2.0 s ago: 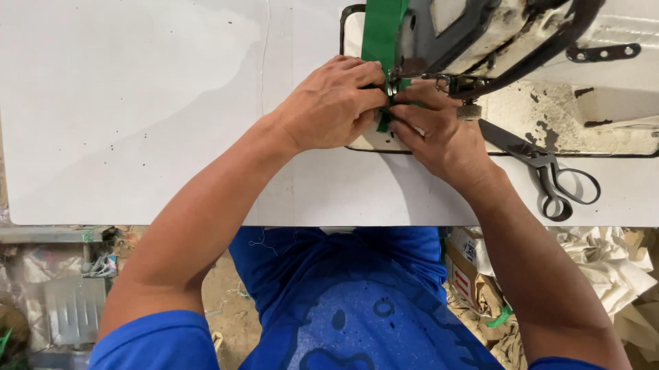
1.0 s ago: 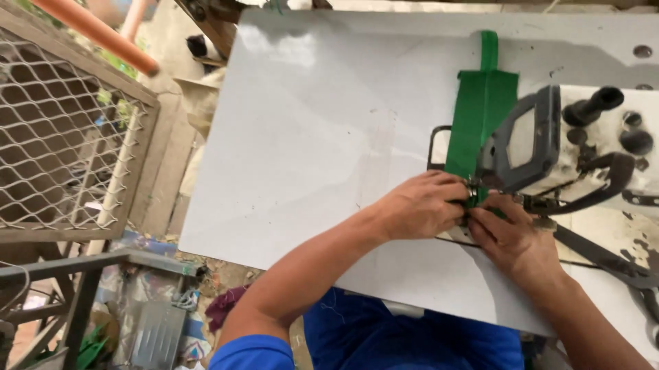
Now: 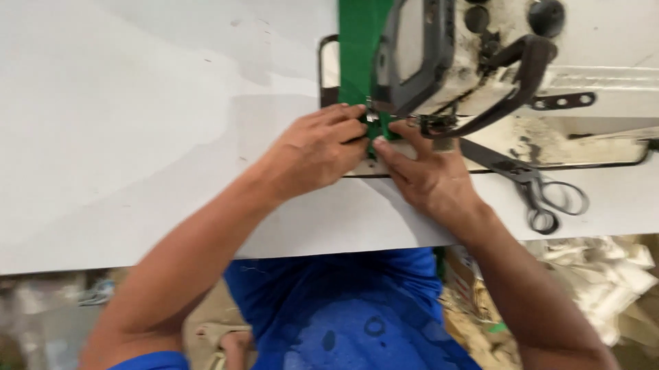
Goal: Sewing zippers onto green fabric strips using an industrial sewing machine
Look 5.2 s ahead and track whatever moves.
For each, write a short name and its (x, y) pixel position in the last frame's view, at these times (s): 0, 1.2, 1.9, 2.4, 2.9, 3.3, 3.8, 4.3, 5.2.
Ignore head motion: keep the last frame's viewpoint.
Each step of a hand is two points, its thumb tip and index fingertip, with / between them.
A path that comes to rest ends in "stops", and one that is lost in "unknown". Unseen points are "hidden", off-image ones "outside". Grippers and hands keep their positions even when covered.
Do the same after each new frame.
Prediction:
left hand: (372, 152)/(362, 149) (368, 140)/(362, 139) (371, 141)/(364, 138) (369, 150)/(361, 131) (368, 127)/(367, 126) (359, 135)/(366, 127) (362, 122)/(367, 122) (361, 117)/(367, 118) (357, 132)/(364, 122)
right hand: (388, 158)/(378, 149) (382, 138)/(375, 132) (378, 136)/(370, 133) (379, 134)/(379, 122) (408, 114)/(377, 121) (381, 126)/(378, 118) (369, 104)/(371, 117) (380, 130)/(378, 124) (376, 121)/(376, 120)

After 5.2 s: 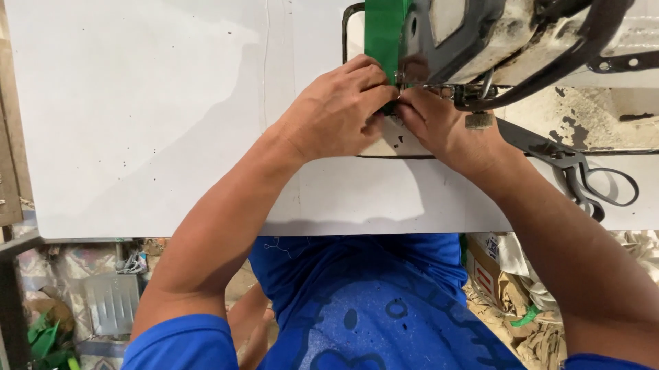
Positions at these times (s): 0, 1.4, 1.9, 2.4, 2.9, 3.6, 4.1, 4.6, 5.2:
green fabric strip with zipper: (388, 21) (379, 36) (387, 32) (390, 31) (387, 32) (384, 32) (382, 39) (386, 39) (386, 35)
left hand: (382, 109)/(390, 98) (376, 117)/(381, 101) (379, 116)/(390, 100) (378, 115)/(393, 98) (382, 113)/(394, 101) (389, 94)/(385, 109) (384, 116)/(391, 98) (386, 128)/(394, 96) (386, 126)/(392, 97)
right hand: (402, 98)/(402, 97) (473, 143)/(407, 104) (421, 127)/(418, 107) (427, 129)/(414, 118) (415, 131)/(410, 108) (410, 107)/(407, 105) (397, 149)/(404, 108) (399, 158)/(415, 111) (399, 140)/(407, 102)

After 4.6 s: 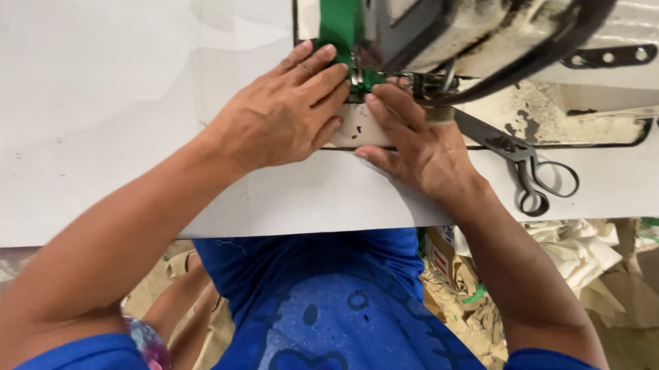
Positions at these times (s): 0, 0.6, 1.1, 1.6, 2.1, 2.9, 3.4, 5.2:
green fabric strip with zipper: (341, 14) (341, 9) (341, 8) (340, 13) (339, 17) (341, 22) (339, 18) outside
right hand: (357, 150)/(373, 99) (358, 130)/(366, 88) (361, 133)/(364, 94) (390, 136)/(362, 99) (378, 145)/(353, 108) (368, 138)/(375, 90) (372, 116)/(394, 85) unknown

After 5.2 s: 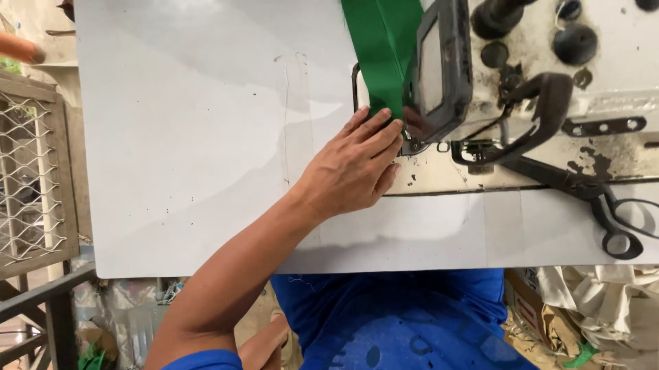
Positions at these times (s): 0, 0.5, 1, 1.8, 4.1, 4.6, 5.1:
green fabric strip with zipper: (387, 31) (386, 36) (316, 151) (313, 131) (317, 99) (304, 104) (260, 185)
left hand: (397, 168)/(403, 141) (400, 168)/(404, 139) (459, 184)/(408, 155) (385, 152)/(399, 140) (393, 159)/(403, 139) (396, 150)/(399, 123) (350, 155)/(317, 110)

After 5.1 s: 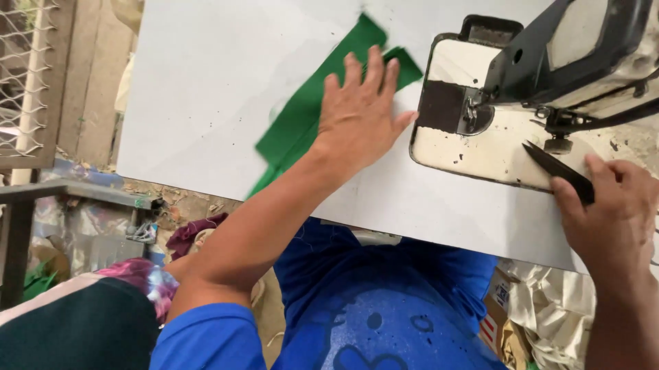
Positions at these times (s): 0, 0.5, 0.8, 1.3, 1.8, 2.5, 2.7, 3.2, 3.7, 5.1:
green fabric strip with zipper: (314, 118) (341, 210) (340, 208) (283, 187) (266, 126) (263, 122) (264, 123) (287, 144) (298, 138) (299, 151)
black scissors: (602, 200) (546, 202) (502, 193) (474, 182) (451, 180) (464, 196) (466, 200) (582, 173) (584, 178) (584, 178)
left hand: (416, 110)/(394, 59) (363, 146)/(344, 113) (364, 152)/(353, 122) (335, 166)/(355, 143) (340, 173)/(343, 167) (327, 173)/(349, 164) (328, 173)/(350, 163) (269, 141)/(278, 127) (279, 142)/(279, 121) (269, 145)/(248, 125)
right hand: (558, 178)/(591, 153) (493, 180)/(492, 165) (437, 163)/(469, 172) (408, 151)/(436, 160) (391, 154)/(413, 154) (396, 163)/(417, 172) (398, 162)/(421, 173) (533, 139)/(548, 139) (362, 232)/(367, 197) (384, 253)/(393, 207)

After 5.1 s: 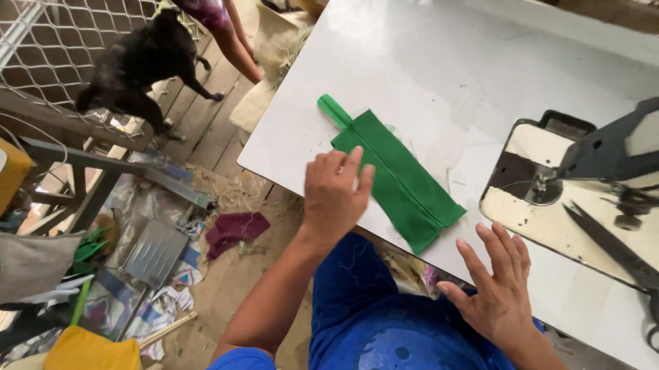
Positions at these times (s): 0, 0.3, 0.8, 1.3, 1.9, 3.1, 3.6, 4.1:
green fabric strip with zipper: (391, 177) (409, 198) (411, 173) (475, 227) (502, 266) outside outside hidden
left hand: (369, 167)/(359, 148) (404, 202)/(426, 187) (417, 194)/(428, 188) (445, 288)/(464, 252) (461, 299)/(478, 293) outside/(549, 354) (517, 341)/(537, 307) (471, 239)/(477, 223)
right hand: (441, 284)/(460, 243) (516, 286)/(540, 264) (593, 296)/(623, 288) (458, 310)/(470, 277) (496, 334)/(491, 315) outside outside outside

